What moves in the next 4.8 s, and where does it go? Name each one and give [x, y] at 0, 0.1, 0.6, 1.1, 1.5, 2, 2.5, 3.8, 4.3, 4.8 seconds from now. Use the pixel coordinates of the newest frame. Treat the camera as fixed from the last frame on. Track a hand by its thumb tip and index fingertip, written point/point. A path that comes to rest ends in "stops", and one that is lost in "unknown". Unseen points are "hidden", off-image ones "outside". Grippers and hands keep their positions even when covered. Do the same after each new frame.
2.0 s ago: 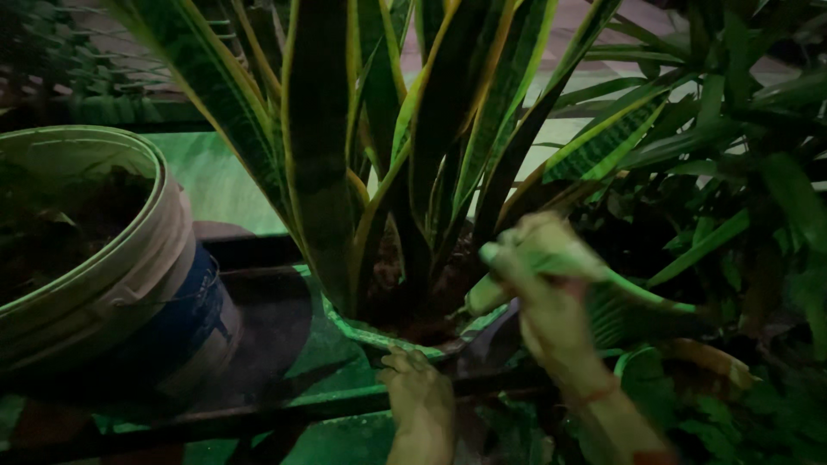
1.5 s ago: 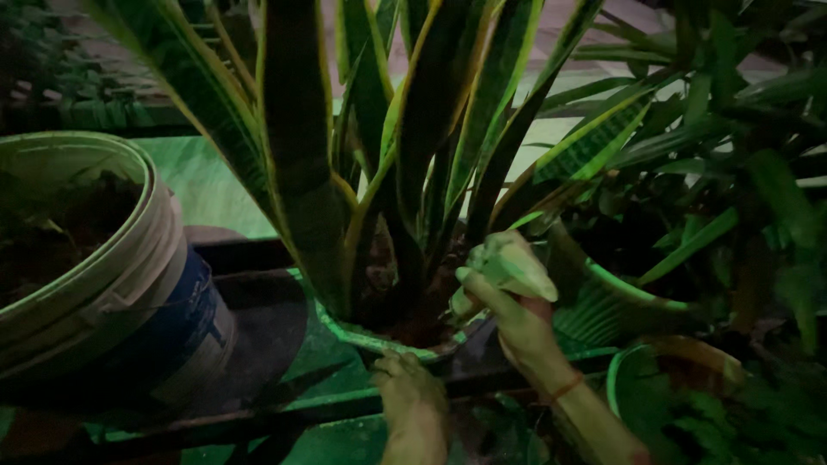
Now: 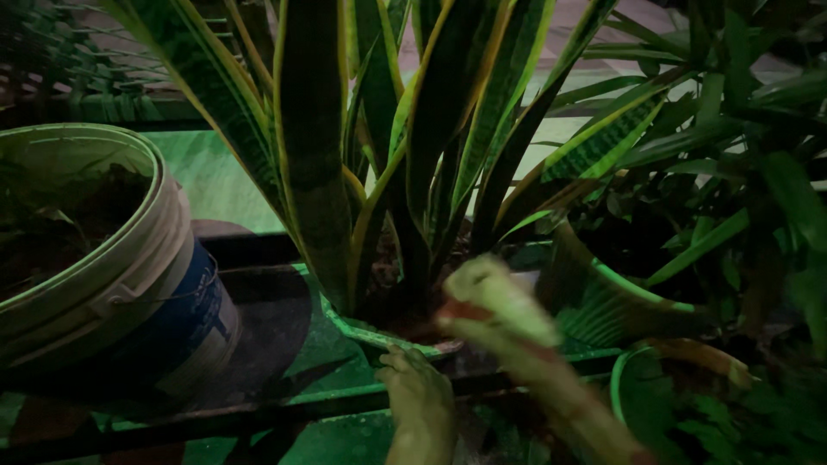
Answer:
hand trowel with pale wooden handle: [491, 300] [468, 315] [509, 294] [510, 290] [514, 286] [499, 291] [494, 292] [515, 294] [518, 289] [471, 326]
left hand: [432, 385]/[410, 359] [433, 387]/[412, 360] [435, 395]/[412, 361] [426, 387]/[405, 359] [428, 395]/[404, 359] [429, 409]/[403, 361] [426, 397]/[404, 363] [427, 393]/[405, 356] [419, 401]/[404, 352] [446, 356]/[429, 334]
right hand: [439, 321]/[457, 293] [429, 326]/[442, 299] [468, 313]/[486, 281] [459, 318]/[477, 288] [472, 314]/[488, 288] [466, 319]/[476, 288] [462, 314]/[471, 291] [475, 306]/[495, 278] [481, 303]/[497, 288] [440, 335]/[458, 319]

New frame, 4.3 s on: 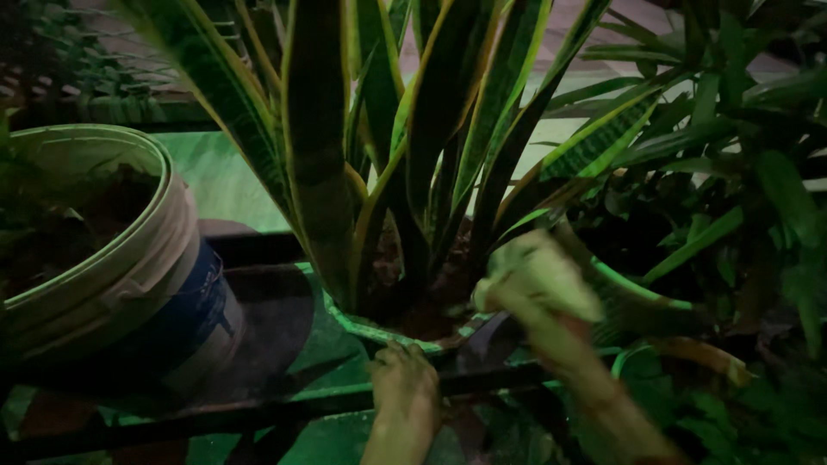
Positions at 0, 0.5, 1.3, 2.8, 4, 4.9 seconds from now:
hand trowel with pale wooden handle: [519, 283] [473, 319] [304, 358] [214, 376] [266, 352] [279, 345]
potted snake plant: [411, 229] [411, 229] [411, 229] [438, 226] [450, 232] [445, 242]
left hand: [422, 395]/[407, 347] [448, 349]/[432, 329] [367, 331]/[352, 322] [293, 357]/[280, 351] [311, 348]/[286, 334] [313, 360]/[299, 338]
right hand: [483, 297]/[499, 282] [443, 327]/[460, 312] [455, 326]/[506, 305] [503, 304]/[500, 302] [379, 321]/[362, 318] [499, 353]/[485, 350]

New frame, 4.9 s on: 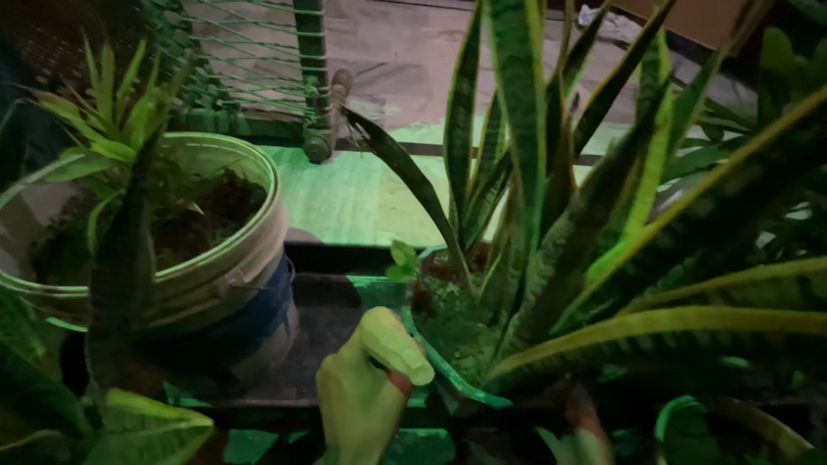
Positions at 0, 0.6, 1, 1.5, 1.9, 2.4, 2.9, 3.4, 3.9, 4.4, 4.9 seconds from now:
hand trowel with pale wooden handle: [386, 340] [384, 351] [404, 344] [397, 341] [380, 338] [392, 326] [395, 326] [402, 337] [411, 353] [539, 416] [656, 333]
potted snake plant: [530, 269] [537, 269] [545, 260] [555, 256] [553, 259] [544, 260] [521, 262] [515, 268] [524, 255] stops
left hand: [418, 357]/[401, 336] [421, 355]/[399, 335] [438, 348]/[419, 335] [433, 336]/[412, 319] [418, 334]/[395, 327] [423, 342]/[402, 329] [431, 351]/[404, 341] [436, 366]/[403, 346] [437, 397]/[418, 365] [515, 415]/[534, 385] [501, 384]/[520, 335]
right hand: [547, 378]/[531, 374] [588, 354]/[584, 351] [593, 322]/[593, 320] [455, 332]/[460, 316] [443, 312]/[451, 299] [440, 324]/[446, 324] [463, 382]/[467, 373] [535, 352]/[531, 351] [548, 352]/[541, 379] [561, 360]/[560, 340] [636, 335]/[664, 310]

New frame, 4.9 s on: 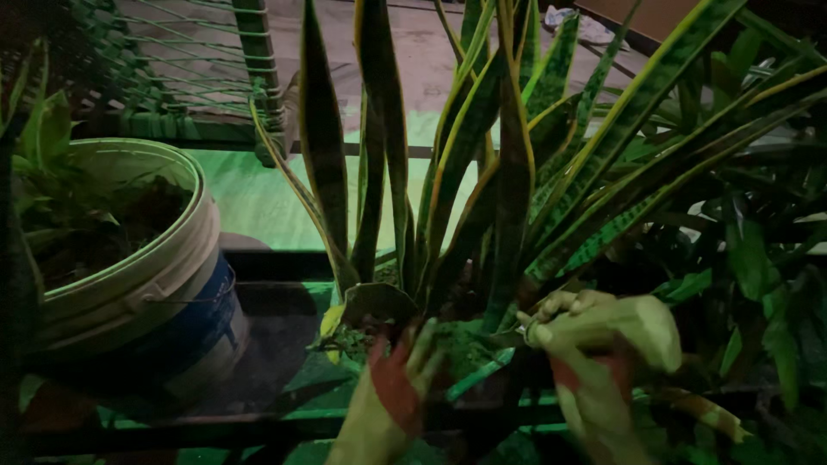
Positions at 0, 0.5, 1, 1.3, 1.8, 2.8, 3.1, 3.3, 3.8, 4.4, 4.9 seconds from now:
hand trowel with pale wooden handle: [562, 333] [535, 309] [501, 322] [509, 326] [505, 315] [514, 303] [503, 305] [488, 312] [512, 308] [475, 326] [525, 311]
left hand: [425, 393]/[443, 340] [384, 412]/[387, 375] [388, 420]/[386, 376] [388, 409]/[387, 369] [390, 431]/[387, 383] [386, 431]/[387, 383] [380, 426]/[383, 389] [372, 405]/[370, 393] [370, 417]/[376, 390] [373, 431]/[373, 392] [368, 409]/[374, 388]
right hand: [542, 336]/[571, 308] [504, 312]/[526, 294] [471, 327]/[495, 307] [466, 331]/[490, 314] [461, 329]/[485, 311] [458, 323]/[481, 305] [460, 327]/[480, 304] [460, 337]/[475, 311] [470, 338]/[482, 317] [449, 353]/[462, 328] [469, 356]/[476, 332]

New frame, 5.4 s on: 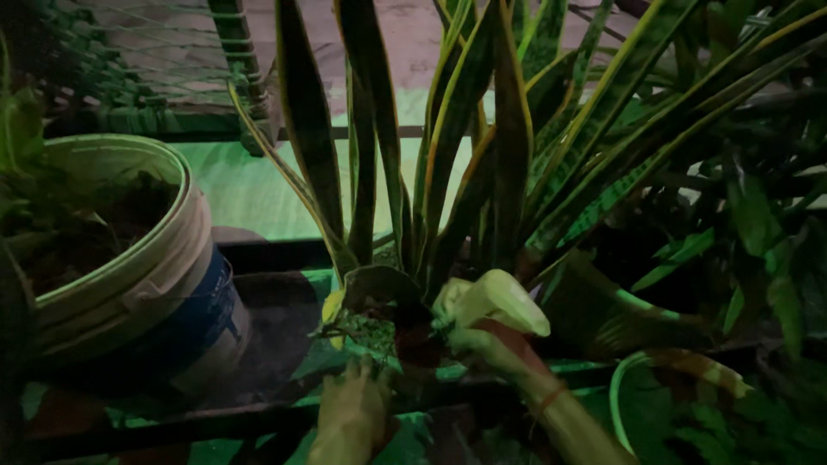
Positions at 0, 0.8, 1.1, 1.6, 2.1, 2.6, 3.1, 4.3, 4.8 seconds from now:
hand trowel with pale wooden handle: [478, 305] [493, 276] [527, 305] [511, 319] [501, 309] [505, 313] [514, 298] [523, 323] [520, 322]
potted snake plant: [430, 243] [430, 243] [430, 243] [430, 243] [430, 243] [417, 255] [436, 273] stops
left hand: [388, 407]/[382, 378] [386, 405]/[382, 372] [389, 400]/[385, 374] [388, 407]/[385, 372] [394, 416]/[386, 374] [392, 412]/[389, 375] [397, 430]/[395, 370] [397, 407]/[393, 364] [397, 411]/[394, 364]
right hand: [456, 338]/[464, 316] [469, 280]/[490, 262] [572, 255]/[553, 257] [528, 275]/[497, 293] [505, 268]/[482, 293] [516, 275]/[492, 303] [529, 265]/[498, 283] [558, 296]/[506, 303] [553, 290]/[513, 299]

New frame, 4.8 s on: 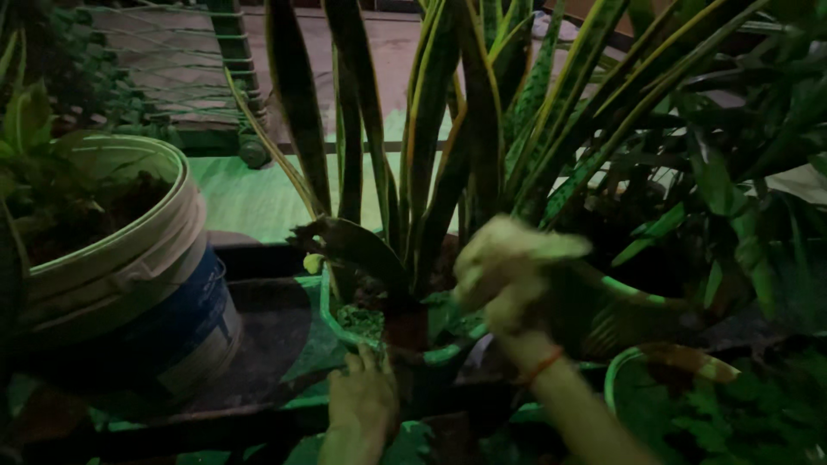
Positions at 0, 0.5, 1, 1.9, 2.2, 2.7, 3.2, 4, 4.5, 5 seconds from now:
hand trowel with pale wooden handle: [494, 276] [497, 273] [464, 278] [455, 276] [455, 280] [470, 265] [505, 253] [495, 260] [495, 254] [478, 271]
right hand: [522, 242]/[488, 258] [540, 227]/[497, 246] [461, 321]/[466, 309] [462, 289]/[464, 294] [449, 277]/[448, 285] [480, 233]/[464, 247] [545, 202]/[507, 218] [526, 215]/[484, 232] [512, 221]/[475, 232] [492, 236]/[459, 250]

